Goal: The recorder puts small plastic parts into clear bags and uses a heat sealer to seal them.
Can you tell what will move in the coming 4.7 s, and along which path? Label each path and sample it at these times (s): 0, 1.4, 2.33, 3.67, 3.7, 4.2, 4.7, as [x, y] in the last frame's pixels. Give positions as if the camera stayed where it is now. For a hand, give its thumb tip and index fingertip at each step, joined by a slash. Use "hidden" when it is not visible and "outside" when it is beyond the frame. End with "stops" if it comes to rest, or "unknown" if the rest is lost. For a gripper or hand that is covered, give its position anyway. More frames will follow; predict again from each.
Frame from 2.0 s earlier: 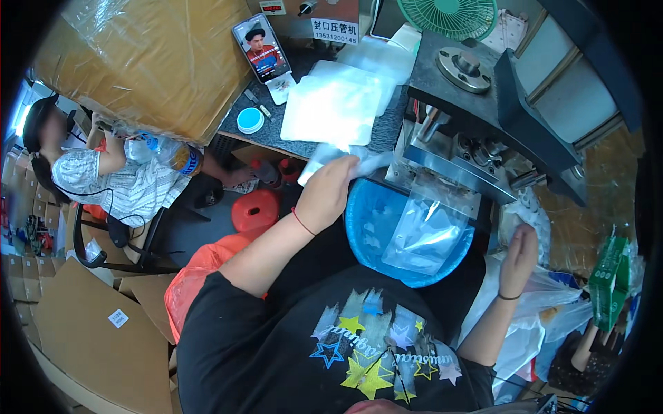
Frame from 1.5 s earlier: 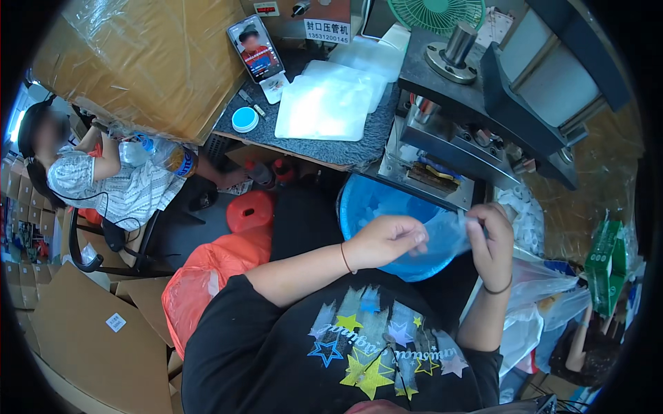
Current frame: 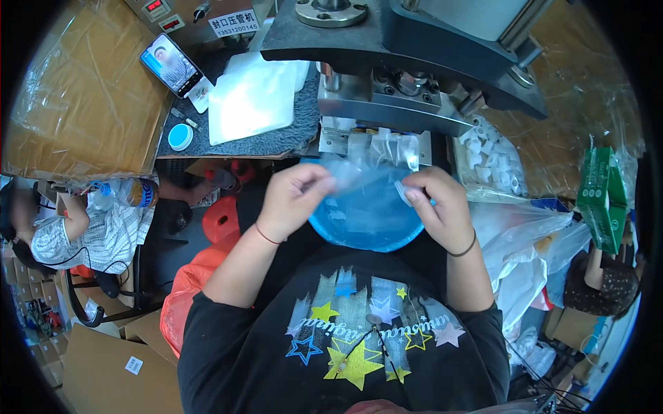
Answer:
clear plastic pouch: [347, 174] [380, 189] hidden hidden hidden hidden hidden
clear plastic pouch: hidden hidden [391, 201] [378, 187] [378, 187] hidden hidden
clear plastic pouch: hidden hidden hidden [292, 138] [296, 139] [395, 207] [407, 228]
white plastic spout: hidden hidden hidden [484, 170] [484, 170] [442, 181] [428, 200]
left hand: [330, 182]/[331, 184] [369, 178]/[372, 170] [372, 211]/[373, 211] [286, 160]/[284, 143] [284, 158]/[285, 147] [370, 214]/[369, 218] [386, 240]/[394, 244]
right hand: [410, 190]/[410, 185] [474, 172]/[474, 156] [411, 175]/[413, 165] [486, 183]/[482, 172] [485, 180]/[482, 170] [450, 188]/[451, 175] [434, 202]/[428, 190]

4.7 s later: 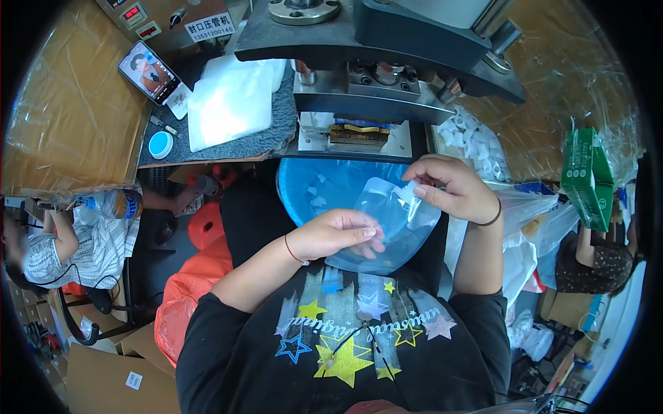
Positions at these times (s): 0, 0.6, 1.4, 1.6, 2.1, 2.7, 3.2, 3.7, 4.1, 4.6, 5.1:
clear plastic pouch: [392, 220] [381, 214] [361, 184] [361, 184] hidden hidden hidden hidden hidden hidden hidden
clear plastic pouch: hidden hidden [269, 140] [287, 139] [394, 211] [359, 181] [362, 175] hidden hidden hidden hidden
clear plastic pouch: hidden hidden hidden hidden hidden hidden [272, 150] [371, 199] [383, 224] [359, 185] [361, 184]
white plastic spout: [410, 190] [393, 172] hidden hidden hidden hidden hidden hidden hidden hidden hidden
white plastic spout: hidden hidden [479, 155] [467, 162] [418, 190] [361, 132] hidden hidden hidden hidden hidden
white plastic spout: hidden hidden hidden hidden hidden hidden hidden [418, 167] [411, 182] hidden hidden
left hand: [371, 233]/[380, 237] [368, 229]/[376, 224] [278, 166]/[266, 130] [272, 158]/[276, 157] [376, 211]/[385, 219] [353, 174]/[356, 166] [272, 164]/[271, 141] [354, 206]/[354, 203] [381, 232]/[387, 236] [355, 176]/[357, 168] [266, 163]/[264, 150]
right hand: [417, 193]/[410, 181] [454, 148]/[456, 127] [478, 149]/[483, 149] [482, 160]/[483, 162] [422, 181]/[421, 176] [453, 156]/[453, 143] [458, 155]/[456, 143] [419, 170]/[416, 159] [423, 179]/[411, 164] [450, 147]/[456, 131] [471, 152]/[472, 137]

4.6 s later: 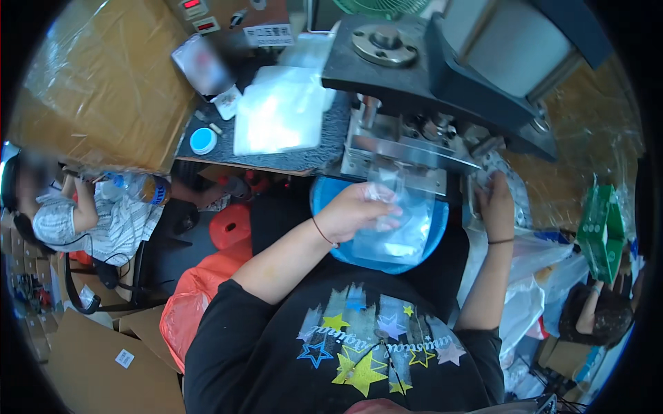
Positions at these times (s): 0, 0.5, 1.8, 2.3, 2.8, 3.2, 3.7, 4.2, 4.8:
clear plastic pouch: hidden [304, 167] [393, 215] [397, 214] hidden hidden hidden hidden hidden
clear plastic pouch: hidden hidden hidden [301, 164] [417, 237] [411, 245] [393, 214] [394, 214] hidden
clear plastic pouch: hidden hidden hidden hidden hidden hidden hidden [300, 164] [416, 248]
white plastic spout: hidden hidden hidden hidden hidden hidden hidden [511, 182] [441, 232]
left hand: [392, 206]/[394, 198] [311, 180]/[311, 166] [388, 205]/[391, 191] [309, 178]/[311, 164] [402, 239]/[403, 244] [406, 258]/[411, 265] [391, 198]/[394, 194] [306, 178]/[303, 153] [403, 249]/[407, 254]
right hand: [482, 190]/[489, 175] [501, 198]/[504, 184] [478, 192]/[483, 176] [501, 194]/[506, 191] [434, 214]/[442, 207] [451, 212]/[452, 203] [483, 198]/[489, 188] [506, 185]/[511, 174] [442, 222]/[447, 217]

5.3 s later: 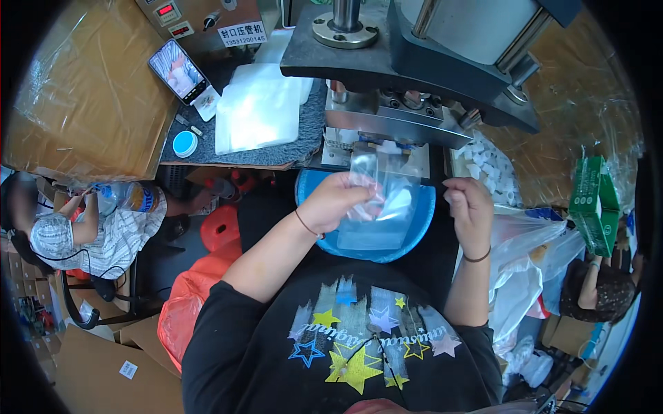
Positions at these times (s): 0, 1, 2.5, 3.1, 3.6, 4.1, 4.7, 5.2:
clear plastic pouch: hidden [389, 209] [374, 198] [379, 201] hidden hidden hidden hidden
clear plastic pouch: hidden hidden hidden [286, 161] [398, 217] [380, 198] [381, 200] hidden
clear plastic pouch: hidden hidden hidden hidden hidden hidden [291, 151] [325, 174]
white plastic spout: hidden hidden hidden [473, 181] [420, 195] [389, 149] hidden hidden
left hand: [372, 189]/[379, 189] [367, 216]/[367, 213] [367, 187]/[376, 182] [285, 170]/[288, 158] [385, 226]/[390, 231] [373, 194]/[379, 195] [293, 180]/[291, 144] [319, 184]/[318, 182]
right hand: [453, 188]/[449, 185] [415, 190]/[423, 185] [464, 172]/[470, 164] [478, 175]/[475, 165] [426, 190]/[426, 188] [470, 175]/[477, 165] [484, 177]/[483, 167] [456, 194]/[454, 192]

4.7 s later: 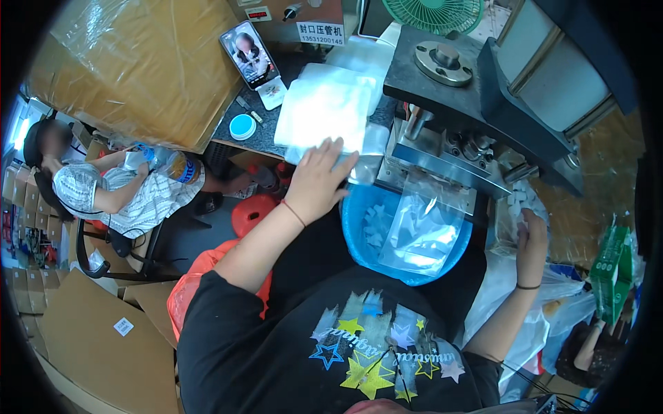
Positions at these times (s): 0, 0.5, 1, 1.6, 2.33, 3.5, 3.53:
clear plastic pouch: [352, 158] [382, 189] [435, 267] [423, 227] [412, 207] hidden hidden
clear plastic pouch: hidden hidden hidden hidden [401, 209] [440, 266] [439, 266]
white plastic spout: hidden [487, 236] [465, 248] [454, 216] [439, 180] hidden hidden
left hand: [345, 187]/[352, 151] [372, 197]/[372, 195] [428, 269]/[430, 272] [422, 212]/[426, 211] [385, 205]/[384, 208] [426, 268]/[427, 275] [426, 269]/[428, 275]
right hand: [522, 225]/[523, 215] [495, 237]/[494, 234] [470, 246]/[473, 243] [507, 214]/[518, 204] [513, 223]/[513, 214] [471, 235]/[470, 230] [469, 236]/[468, 232]

